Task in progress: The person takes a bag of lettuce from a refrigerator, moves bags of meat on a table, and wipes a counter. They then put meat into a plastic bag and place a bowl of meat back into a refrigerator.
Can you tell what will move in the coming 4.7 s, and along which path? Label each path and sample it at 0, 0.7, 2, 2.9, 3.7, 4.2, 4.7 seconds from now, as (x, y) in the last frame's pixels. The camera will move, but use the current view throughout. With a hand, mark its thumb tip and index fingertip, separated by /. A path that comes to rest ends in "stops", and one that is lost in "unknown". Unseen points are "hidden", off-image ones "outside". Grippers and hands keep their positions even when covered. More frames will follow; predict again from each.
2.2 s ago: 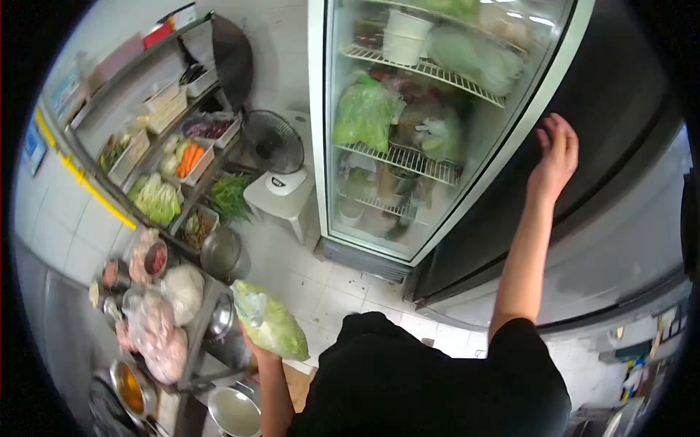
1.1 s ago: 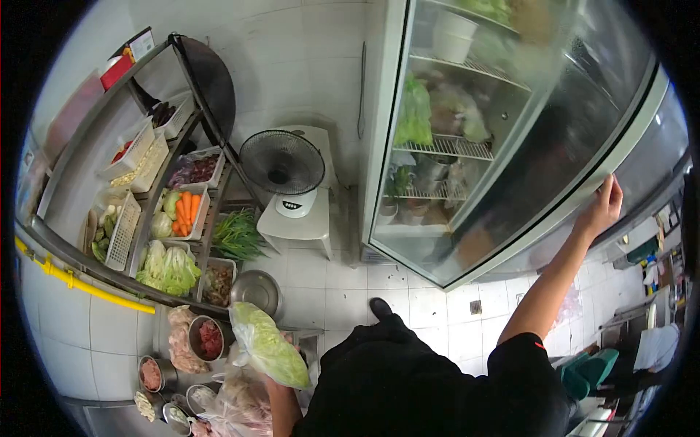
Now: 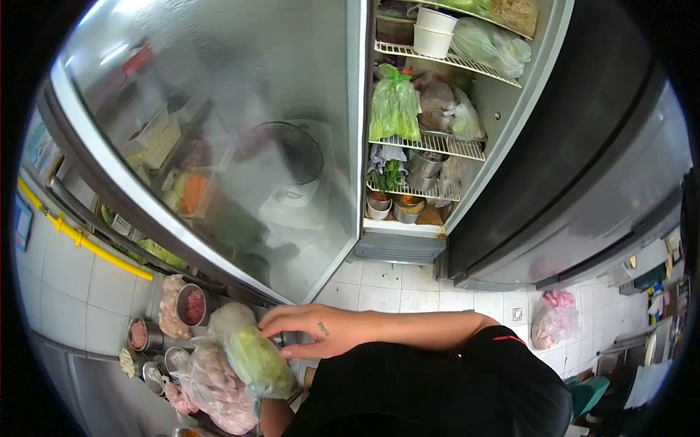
clear bag of lettuce: (258, 363) (422, 204) (480, 50) (489, 58) stops
glass refrigerator door: (235, 147) (375, 65) (324, 77) (326, 90) (320, 88) (321, 98) (318, 102)
left hand: (244, 349)/(257, 334) (409, 223)/(411, 213) (333, 209)/(333, 201) (330, 213)/(334, 204) (325, 214)/(329, 204) (320, 213)/(325, 205) (316, 213)/(320, 203)
right hand: (287, 352)/(265, 336) (440, 218)/(433, 196) (481, 53)/(484, 36) (441, 122)/(442, 105) (446, 105)/(447, 105) (466, 114)/(475, 109) (470, 117)/(479, 116)

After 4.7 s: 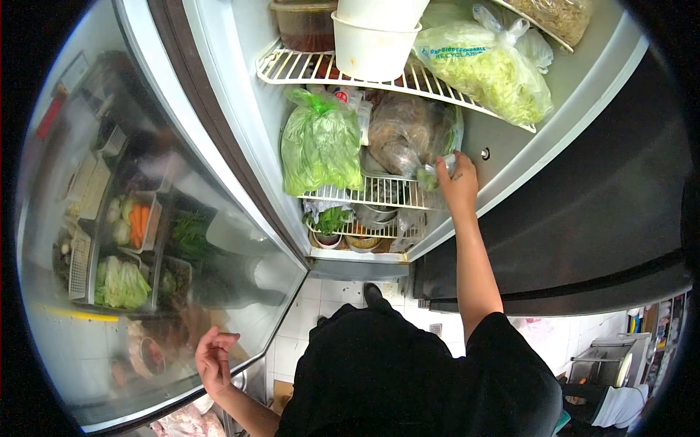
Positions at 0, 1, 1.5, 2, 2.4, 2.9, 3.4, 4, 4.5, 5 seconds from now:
glass refrigerator door: (148, 257) (150, 255) (152, 255) (150, 258) (159, 267) (154, 274) (187, 298) (221, 415) (316, 414) (358, 292)
left hand: (205, 363)/(215, 328) (198, 356)/(210, 323) (197, 356)/(209, 322) (197, 357)/(209, 320) (262, 350)/(257, 333) (236, 402)/(209, 406) (227, 403)/(201, 404) outside/(266, 435) (200, 435)/(185, 434) (192, 424)/(179, 422)
right hand: (440, 160)/(456, 153) (445, 196)/(458, 178) (422, 230)/(417, 225) (377, 286)/(375, 283) (369, 319)/(368, 314) (389, 334)/(387, 325) (405, 374)/(398, 364) (352, 409)/(341, 398) (380, 377)/(384, 363) (414, 319)/(422, 308)

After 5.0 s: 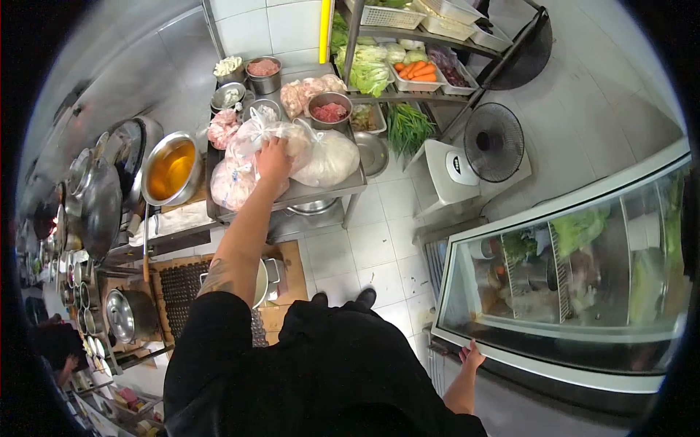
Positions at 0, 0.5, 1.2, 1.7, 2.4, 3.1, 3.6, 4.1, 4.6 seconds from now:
knotted clear bag of raw meat: (271, 142) (268, 143) (264, 146) (264, 146) (266, 147) (264, 148) (262, 153) (267, 150) (267, 150)
left hand: (289, 159)/(286, 142) (291, 157)/(287, 142) (295, 174)/(290, 146) (286, 178)/(294, 157) (289, 176)/(296, 159) (284, 179)/(288, 168) (280, 186)/(284, 176) (287, 236)/(287, 232) (327, 407)/(326, 407)
right hand: (472, 339)/(477, 341) (485, 336)/(491, 340) (411, 305)/(413, 303) (439, 323)/(440, 316) (448, 141)/(443, 138) (408, 271)/(407, 267) (395, 227)/(393, 225) (379, 185)/(377, 183) (386, 283)/(384, 282)

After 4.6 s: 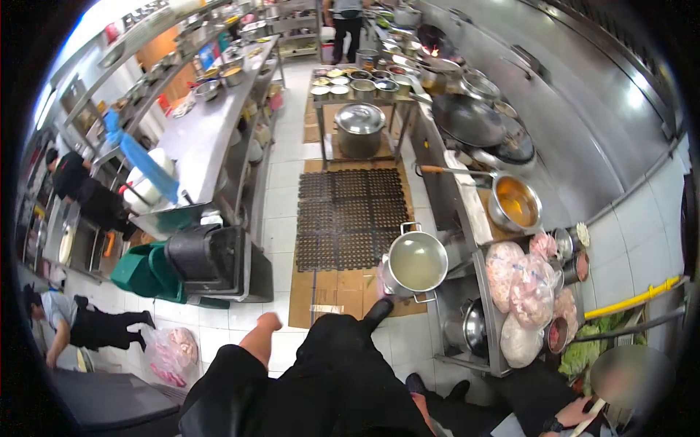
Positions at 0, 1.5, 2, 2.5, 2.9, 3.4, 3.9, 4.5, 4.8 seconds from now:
left hand: (277, 324)/(274, 322) (207, 335)/(211, 337) (216, 359)/(221, 365) (187, 367)/(187, 375) (200, 356)/(193, 366) (196, 313)/(196, 319) (208, 322)/(208, 327) (235, 366)/(237, 370) (228, 370)/(230, 375)
right hand: (401, 397)/(401, 395) (302, 223)/(310, 232) (254, 233)/(259, 236) (214, 291)/(220, 290) (158, 256)/(157, 253) (286, 265)/(287, 261) (191, 176)/(196, 181) (135, 171)/(138, 165) (138, 170)/(140, 171)

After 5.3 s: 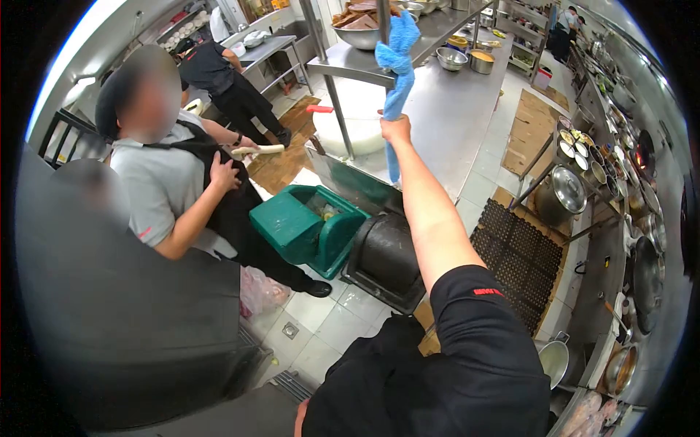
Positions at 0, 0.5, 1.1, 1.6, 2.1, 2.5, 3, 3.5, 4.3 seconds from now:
blue cloth: (398, 93) (400, 98) (403, 107) (402, 115) (403, 121) (412, 143) (322, 96) hidden hidden
left hand: (313, 396)/(314, 396) (230, 341)/(231, 344) (177, 295)/(175, 287) (183, 252)/(183, 245) (201, 248)/(201, 248) (203, 207)/(204, 211) (209, 175)/(207, 179) (249, 63)/(259, 64) (280, 26)/(290, 27)
right hand: (384, 119)/(380, 115) (383, 117)/(382, 114) (383, 118)/(382, 115) (390, 117)/(389, 115) (401, 119)/(403, 117) (424, 130)/(431, 130) (301, 123)/(311, 127) (253, 63)/(257, 59) (314, 66)/(318, 68)

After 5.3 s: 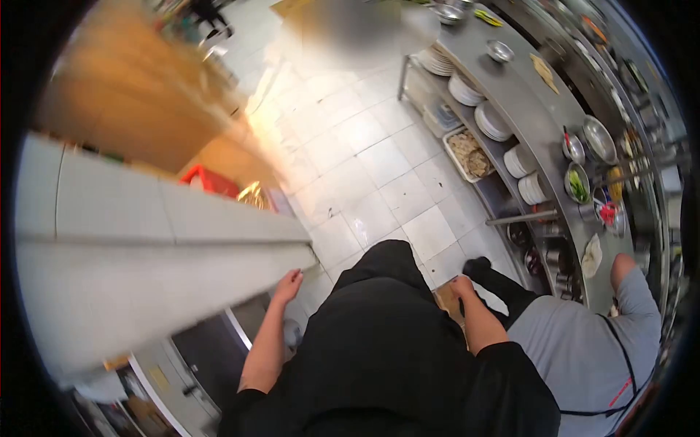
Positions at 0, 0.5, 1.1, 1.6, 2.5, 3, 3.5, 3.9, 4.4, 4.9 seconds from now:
small steel bowl: (499, 51) (499, 51) (499, 51) (493, 46) (486, 42) (486, 42) (486, 42) (487, 42) (477, 45) (472, 17)
tan wiping cloth: (544, 72) (544, 72) (544, 72) (544, 72) (547, 83) (523, 68) (511, 70) (484, 72) (484, 42) (465, 24)
left hand: (301, 275)/(299, 271) (291, 172)/(289, 170) (282, 91)/(275, 89) (350, 15)/(352, 16) (386, 7)/(387, 9) (447, 20)/(448, 25) (468, 26)/(464, 30) (486, 32)/(486, 32) (467, 32)/(465, 35) (463, 7)/(457, 8)
right hand: (448, 286)/(451, 285) (426, 193)/(430, 196) (431, 56)/(432, 61) (495, 51)/(501, 59) (531, 56)/(537, 61) (529, 62)/(530, 62) (513, 62)/(515, 61) (488, 63)/(494, 61) (476, 27)/(486, 24) (457, 6)/(463, 5)

